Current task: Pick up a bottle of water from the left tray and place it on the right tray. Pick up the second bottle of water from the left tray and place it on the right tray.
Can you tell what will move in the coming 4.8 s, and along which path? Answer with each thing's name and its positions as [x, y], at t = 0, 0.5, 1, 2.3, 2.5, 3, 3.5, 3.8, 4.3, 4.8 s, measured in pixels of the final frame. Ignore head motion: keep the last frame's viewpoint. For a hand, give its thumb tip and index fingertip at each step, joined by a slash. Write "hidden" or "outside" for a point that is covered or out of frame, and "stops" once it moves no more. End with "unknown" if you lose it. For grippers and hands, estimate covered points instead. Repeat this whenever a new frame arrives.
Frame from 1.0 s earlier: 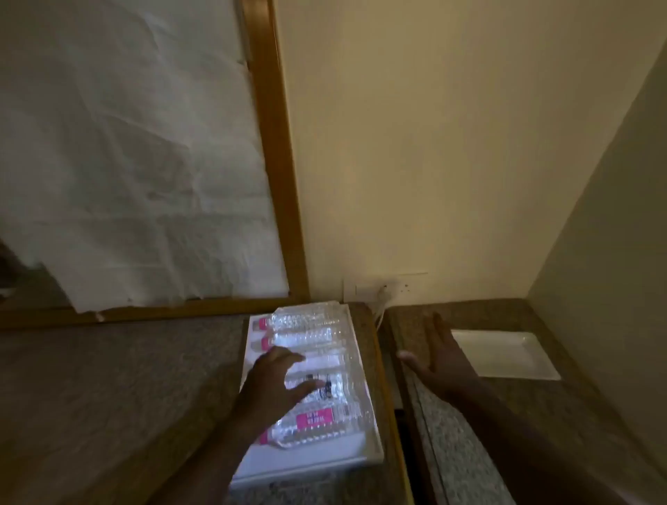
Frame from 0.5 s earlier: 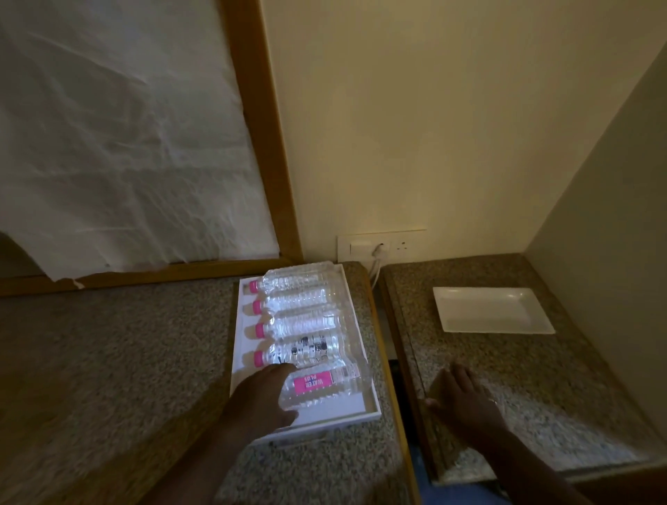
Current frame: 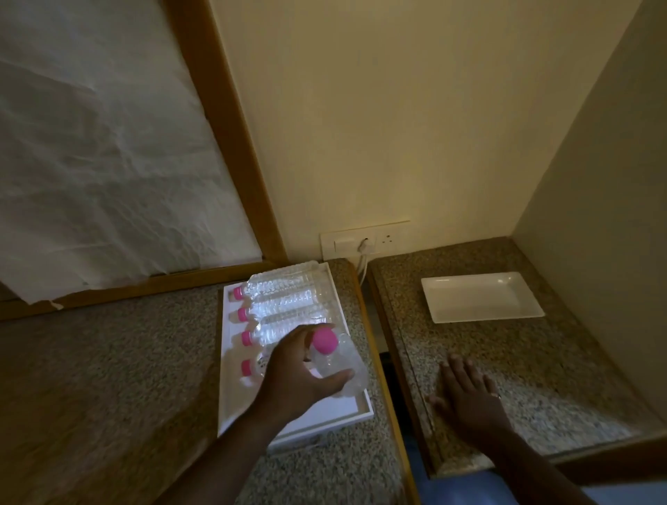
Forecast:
clear water bottle with pink cap: [336, 362] [389, 336] [523, 262] [525, 272] stops
clear water bottle with pink cap: [273, 361] [273, 361] [273, 361] [273, 361] [273, 361] [273, 361] [301, 381] [304, 385] [322, 358] [344, 347]
left hand: [354, 377]/[337, 329] [411, 351]/[391, 314] [541, 279]/[526, 243] [487, 317]/[452, 248] [416, 336]/[376, 274] [304, 388]/[275, 337] [292, 409]/[284, 361] [289, 413]/[281, 362] [345, 371]/[319, 315] [366, 368]/[341, 323]
right hand: [431, 394]/[446, 359] [486, 383]/[497, 361] [532, 371]/[538, 345] [525, 362]/[533, 347] [477, 370]/[484, 355] [422, 376]/[431, 355] [422, 378]/[432, 348] [422, 376]/[432, 347] [421, 376]/[431, 349] [430, 379]/[438, 351]

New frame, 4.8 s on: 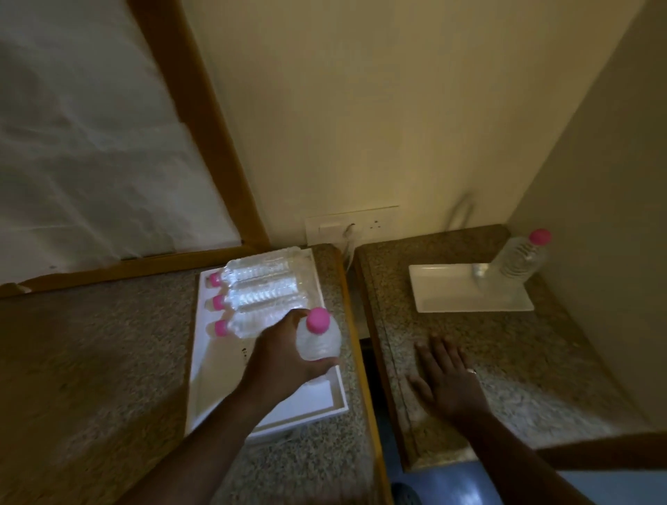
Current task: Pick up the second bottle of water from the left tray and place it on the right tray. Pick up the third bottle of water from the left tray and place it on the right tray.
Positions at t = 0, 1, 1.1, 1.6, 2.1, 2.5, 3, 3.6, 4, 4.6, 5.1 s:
clear water bottle with pink cap: [318, 343] [486, 262] stops
clear water bottle with pink cap: [261, 320] [261, 320] [261, 320] [261, 320] [261, 320] [261, 320] [278, 328] [268, 358] [289, 339] [315, 322] [387, 276]
left hand: [341, 365]/[317, 316] [501, 281]/[501, 244] [502, 280]/[498, 242] [500, 298]/[467, 239] [379, 323]/[340, 262] [285, 347]/[259, 298] [266, 354]/[257, 315] [250, 390]/[244, 339] [302, 354]/[282, 308] [333, 340]/[312, 306] [404, 295]/[397, 257]
right hand: [412, 373]/[422, 343] [507, 364]/[523, 336] [507, 363]/[523, 336] [512, 364]/[530, 335] [430, 364]/[443, 344] [383, 370]/[398, 355] [376, 375]/[395, 352] [377, 378]/[396, 351] [378, 375]/[396, 351] [416, 382]/[427, 348] [476, 369]/[492, 340]

